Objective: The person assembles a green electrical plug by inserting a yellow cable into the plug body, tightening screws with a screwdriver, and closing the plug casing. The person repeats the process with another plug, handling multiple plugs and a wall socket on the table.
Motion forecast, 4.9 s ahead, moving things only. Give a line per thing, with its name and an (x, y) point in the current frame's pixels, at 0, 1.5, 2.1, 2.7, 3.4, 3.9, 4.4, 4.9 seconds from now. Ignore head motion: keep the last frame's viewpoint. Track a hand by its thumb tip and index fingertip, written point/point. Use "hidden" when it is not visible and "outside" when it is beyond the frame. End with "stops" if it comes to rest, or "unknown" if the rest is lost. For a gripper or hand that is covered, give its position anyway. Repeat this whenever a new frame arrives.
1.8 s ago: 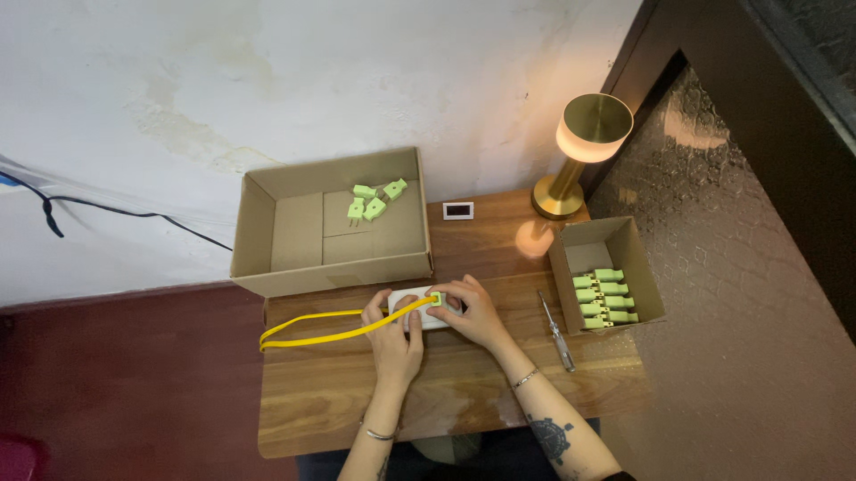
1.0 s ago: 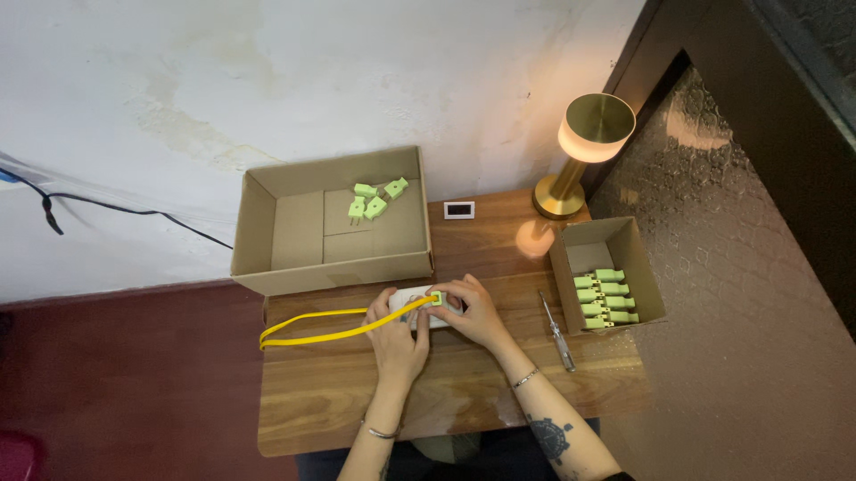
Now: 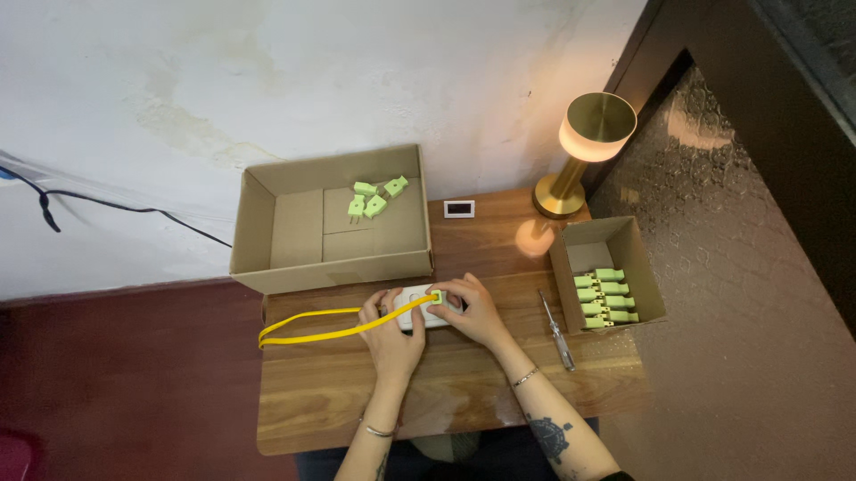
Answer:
left hand: (417, 311)/(401, 291) (409, 304)/(398, 291) (414, 294)/(392, 294) (416, 299)/(394, 288) (410, 299)/(396, 287) (409, 298)/(396, 290) (407, 297)/(396, 288) (428, 309)/(416, 295)

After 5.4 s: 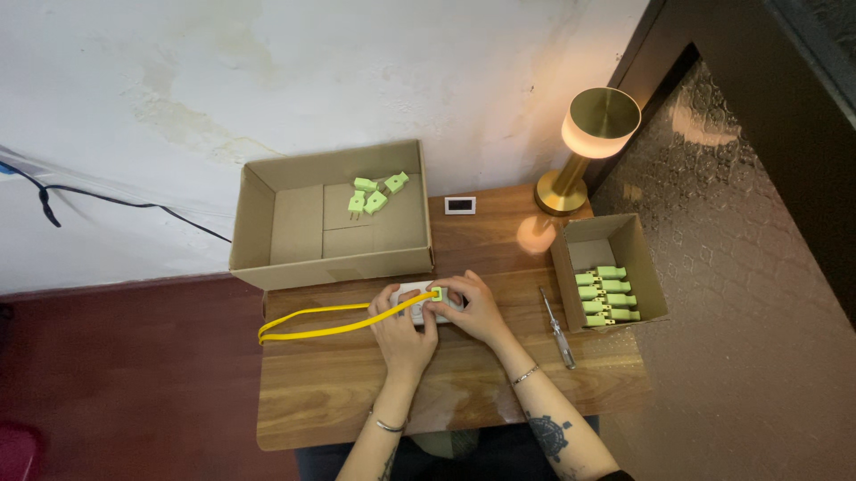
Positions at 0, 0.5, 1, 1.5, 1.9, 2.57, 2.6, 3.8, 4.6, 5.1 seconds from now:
left hand: (426, 308)/(417, 294) (422, 301)/(418, 297) (414, 305)/(417, 290) (413, 307)/(403, 283) (414, 309)/(401, 282) (414, 308)/(403, 285) (414, 307)/(403, 286) (431, 314)/(410, 286) stops

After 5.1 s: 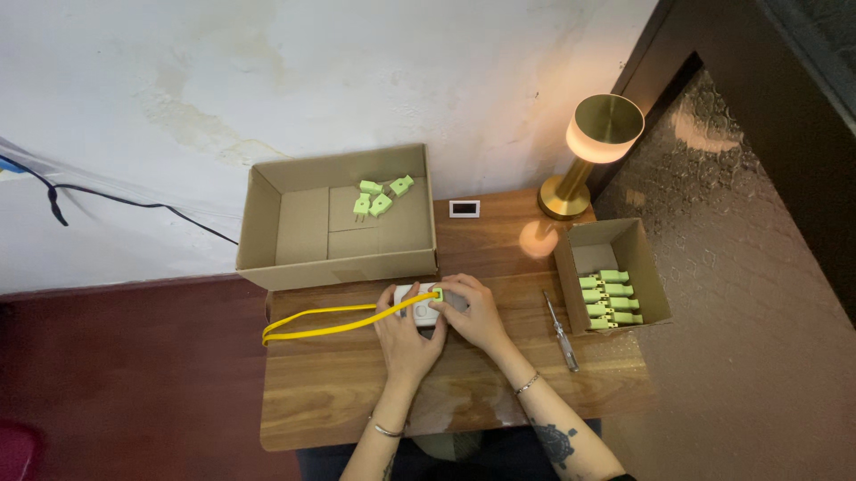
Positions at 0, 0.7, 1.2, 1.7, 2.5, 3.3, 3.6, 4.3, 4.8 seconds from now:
green electrical plug: (437, 294) (436, 350) (491, 368) (497, 356) (489, 346) stops
yellow cable: (329, 331) (330, 371) (340, 400) (333, 398) stops
clear-handled screwdriver: (560, 333) (560, 333) (560, 333) (560, 333) (560, 333) (562, 335) (553, 341) (533, 370) (531, 366)
left hand: (441, 319)/(418, 285) (435, 324)/(419, 293) (495, 417)/(490, 420) (489, 371)/(488, 338) (483, 358)/(480, 336) stops
right hand: (431, 303)/(433, 289) (420, 365)/(421, 342) (481, 378)/(473, 361) (494, 367)/(491, 340) (501, 353)/(494, 329) (557, 353)/(574, 345) (558, 355)/(565, 358) (545, 373)/(543, 372) (543, 373)/(542, 370)

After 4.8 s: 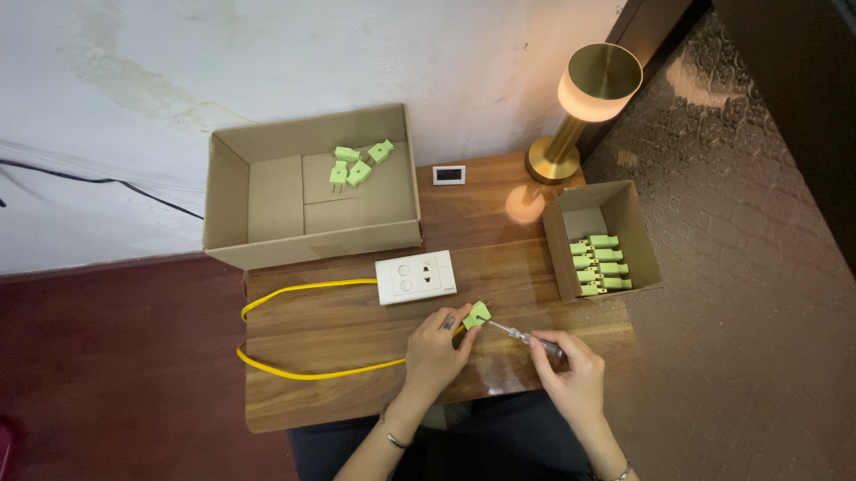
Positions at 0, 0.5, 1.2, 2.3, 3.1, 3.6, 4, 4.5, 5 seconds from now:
clear-handled screwdriver: (520, 335) (514, 335) (503, 337) (507, 337) (506, 334) (496, 327) (512, 334) (503, 337) (504, 333)
right hand: (533, 342)/(531, 339) (517, 343)/(525, 335) (503, 343)/(512, 341) (511, 345)/(513, 341) (509, 343)/(512, 325) (511, 343)/(498, 334) (519, 340)/(524, 334) (503, 347)/(517, 343) (524, 343)/(504, 331)

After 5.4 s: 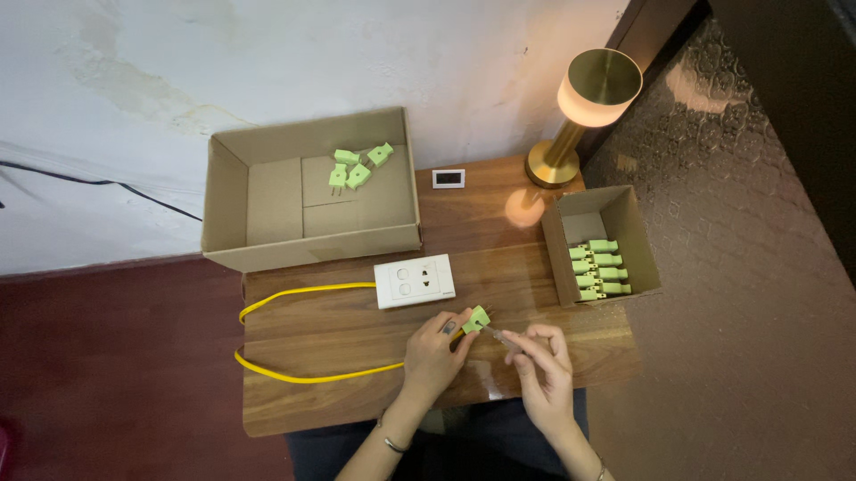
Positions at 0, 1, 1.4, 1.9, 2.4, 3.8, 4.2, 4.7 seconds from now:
right hand: (517, 355)/(508, 335) (520, 352)/(511, 351) (525, 350)/(525, 346) (521, 363)/(518, 352) (532, 346)/(523, 343) (524, 351)/(516, 346) (534, 351)/(520, 341) (520, 352)/(526, 341)

